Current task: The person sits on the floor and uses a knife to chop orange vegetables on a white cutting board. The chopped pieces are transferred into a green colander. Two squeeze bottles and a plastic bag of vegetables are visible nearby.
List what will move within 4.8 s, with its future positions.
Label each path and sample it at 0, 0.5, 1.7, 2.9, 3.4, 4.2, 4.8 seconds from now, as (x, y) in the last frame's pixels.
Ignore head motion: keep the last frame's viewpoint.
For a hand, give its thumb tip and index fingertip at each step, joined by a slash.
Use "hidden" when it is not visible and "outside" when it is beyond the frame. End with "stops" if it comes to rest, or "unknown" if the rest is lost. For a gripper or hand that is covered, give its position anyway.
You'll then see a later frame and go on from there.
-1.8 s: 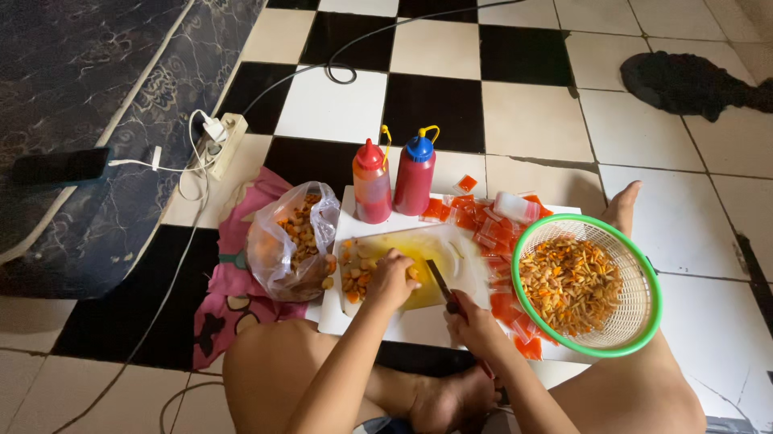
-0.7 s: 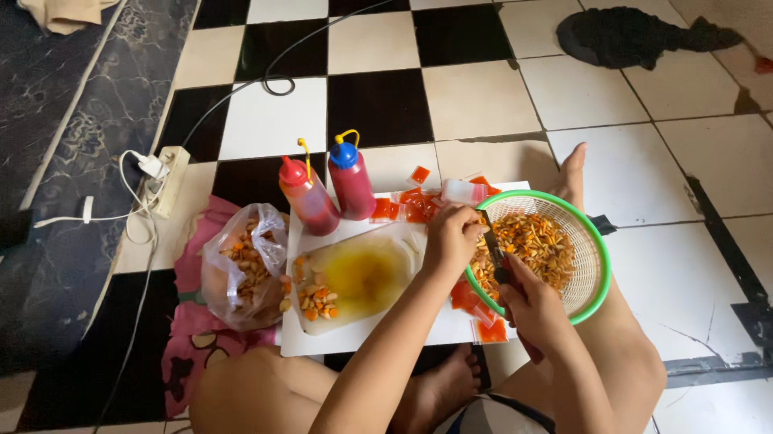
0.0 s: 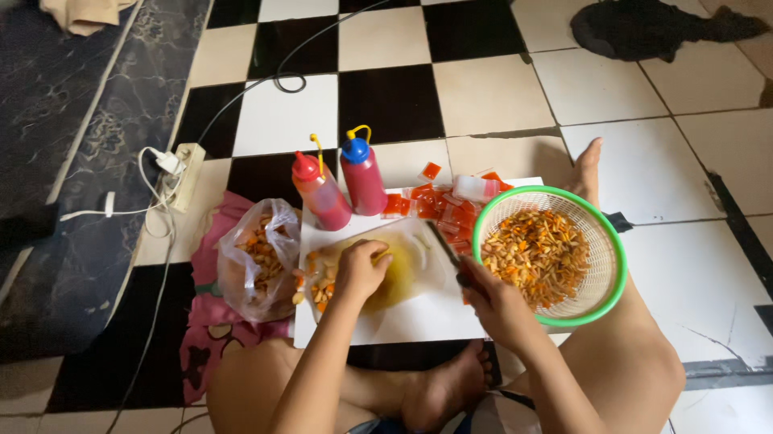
kitchen knife with dark red handle: (463, 275) (386, 310) (418, 288) (404, 295) (406, 292) (409, 293) (400, 294)
orange vegetable piece: hidden (346, 291) (382, 266) stops
left hand: (389, 257)/(386, 247) (352, 296)/(348, 288) (385, 272)/(383, 263) (380, 273)/(383, 269) stops
right hand: (464, 295)/(460, 257) (394, 324)/(381, 305) (423, 301)/(421, 276) (409, 309)/(404, 283) (410, 304)/(404, 275) (411, 306)/(404, 279) (406, 303)/(395, 276)

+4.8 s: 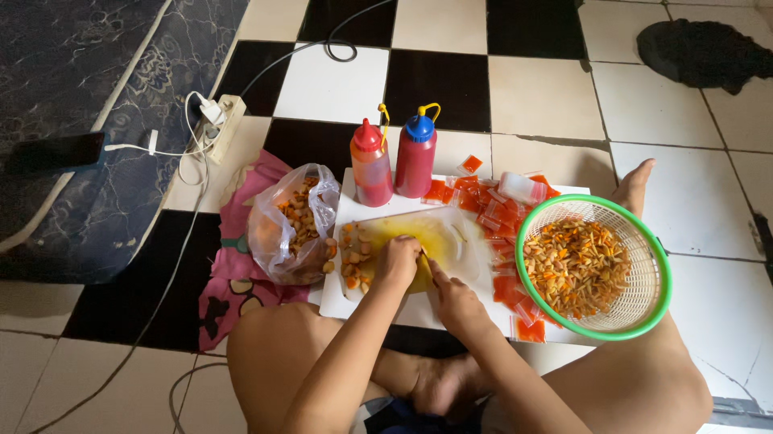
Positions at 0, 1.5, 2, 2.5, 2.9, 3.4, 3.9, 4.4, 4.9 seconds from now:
left hand: (416, 251)/(421, 255) (423, 246)/(419, 252) (418, 250)/(418, 251) (414, 249)/(416, 249) (413, 249)/(412, 248) (404, 255)/(411, 248) (411, 251)/(412, 251) (403, 262)/(412, 255) (406, 258)/(414, 255)
right hand: (439, 288)/(431, 260) (445, 279)/(435, 253) (449, 300)/(442, 270) (447, 294)/(438, 265) (445, 295)/(434, 265) (443, 301)/(442, 272) (441, 294)/(431, 265) (442, 309)/(439, 277) (446, 300)/(435, 267)

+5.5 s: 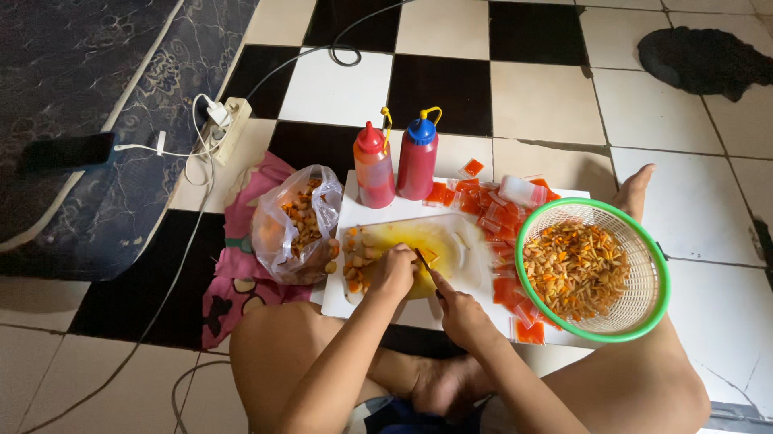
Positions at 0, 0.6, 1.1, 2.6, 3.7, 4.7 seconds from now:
kitchen knife with dark red handle: (436, 286) (449, 295) (429, 278) (438, 282) (425, 279) (441, 289)
right hand: (443, 301)/(433, 273) (455, 311)/(444, 281) (431, 295)/(426, 265) (446, 305)/(434, 268) (422, 295)/(423, 264) (442, 307)/(437, 273)

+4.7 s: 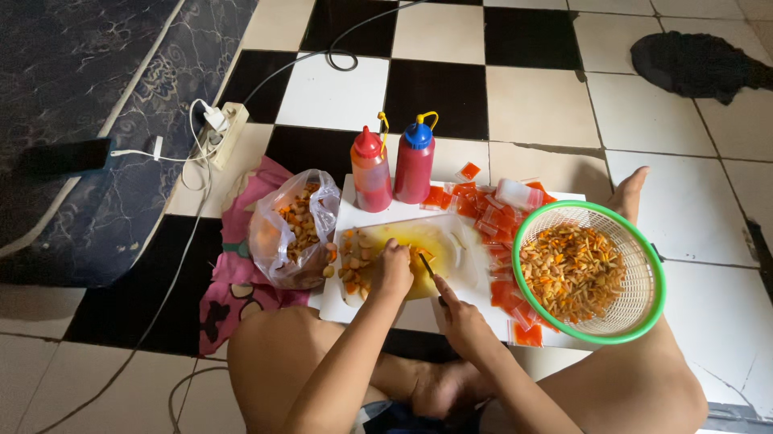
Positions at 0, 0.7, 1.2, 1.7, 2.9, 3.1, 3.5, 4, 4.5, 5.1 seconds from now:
kitchen knife with dark red handle: (440, 292) (424, 286) (439, 300) (437, 286) (435, 288) (435, 287) (429, 281) (422, 282) (420, 281) (433, 297)
orange vegetable piece: hidden hidden hidden (384, 245) (393, 249) (401, 259) stops
left hand: (401, 266)/(407, 260) (409, 267)/(408, 253) (404, 262)/(408, 265) (388, 244)/(390, 236) (393, 246)/(394, 246) (402, 261)/(398, 254) (398, 256)/(404, 255) (394, 259)/(401, 256) (401, 261)/(403, 253) (393, 259)/(398, 247)
right hand: (441, 309)/(436, 275) (422, 304)/(423, 272) (449, 321)/(437, 287) (445, 304)/(435, 272) (440, 302)/(432, 269) (439, 301)/(430, 267) (435, 297)/(425, 268) (428, 307)/(422, 274) (418, 296)/(419, 265) (442, 316)/(430, 283)

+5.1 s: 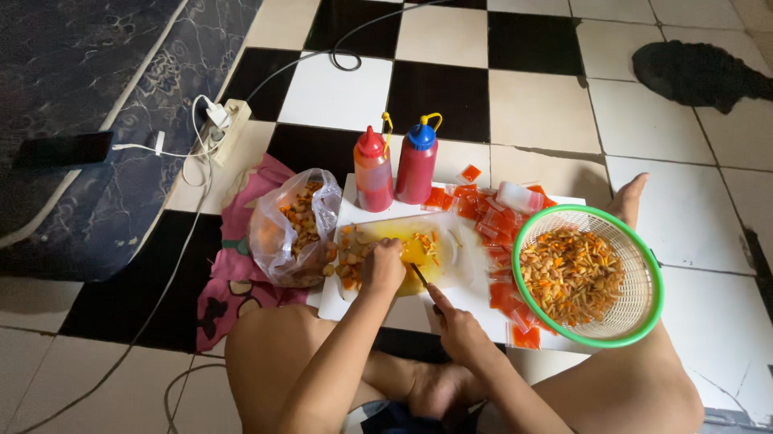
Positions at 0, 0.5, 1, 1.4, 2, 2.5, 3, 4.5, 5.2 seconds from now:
kitchen knife with dark red handle: (432, 298) (418, 286) (414, 277) (426, 294) (414, 277) (421, 291) (411, 280) (422, 289) (438, 284)
left hand: (392, 260)/(397, 248) (394, 260)/(396, 251) (397, 267)/(397, 250) (394, 260)/(396, 249) (393, 261)/(395, 250) (386, 264)/(395, 254) (390, 263)/(393, 255) (398, 277)/(395, 271) (401, 266)/(401, 266)
right hand: (441, 317)/(430, 284) (425, 307)/(416, 273) (416, 295)/(410, 263) (422, 309)/(425, 279) (418, 293)/(412, 260) (427, 311)/(420, 277) (413, 299)/(409, 270) (426, 304)/(417, 271) (441, 300)/(434, 266)

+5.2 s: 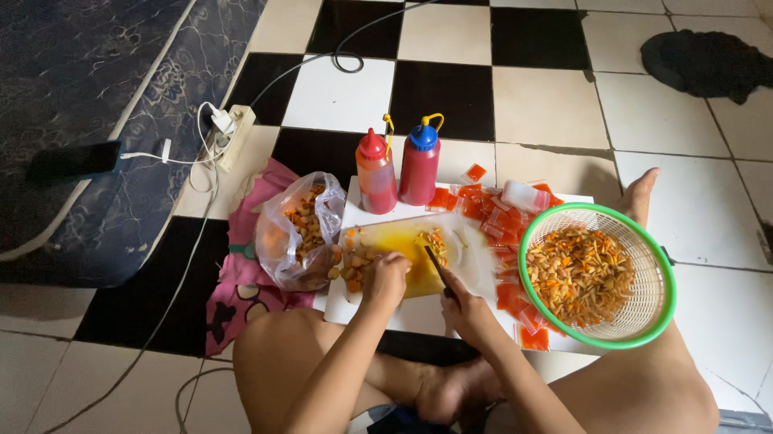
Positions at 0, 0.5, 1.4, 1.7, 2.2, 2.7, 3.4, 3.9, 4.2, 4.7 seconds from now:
kitchen knife with dark red handle: (446, 286) (427, 292) (429, 296) (427, 287) (417, 289) (421, 280) (431, 302) (427, 301) (420, 298) (467, 274)
left hand: (409, 267)/(409, 268) (397, 268)/(400, 265) (399, 270)/(401, 265) (404, 258)/(402, 262) (398, 254)/(398, 262) (396, 253)/(401, 255) (398, 273)/(405, 269) (398, 280)/(403, 273) (399, 277)/(403, 269) (431, 266)/(429, 263)
right hand: (450, 301)/(442, 267) (434, 314)/(426, 279) (436, 317)/(427, 282) (432, 305)/(424, 272) (419, 310)/(416, 277) (428, 299)/(418, 268) (444, 331)/(429, 292) (434, 320)/(424, 284) (418, 312)/(419, 280) (473, 288)/(462, 257)

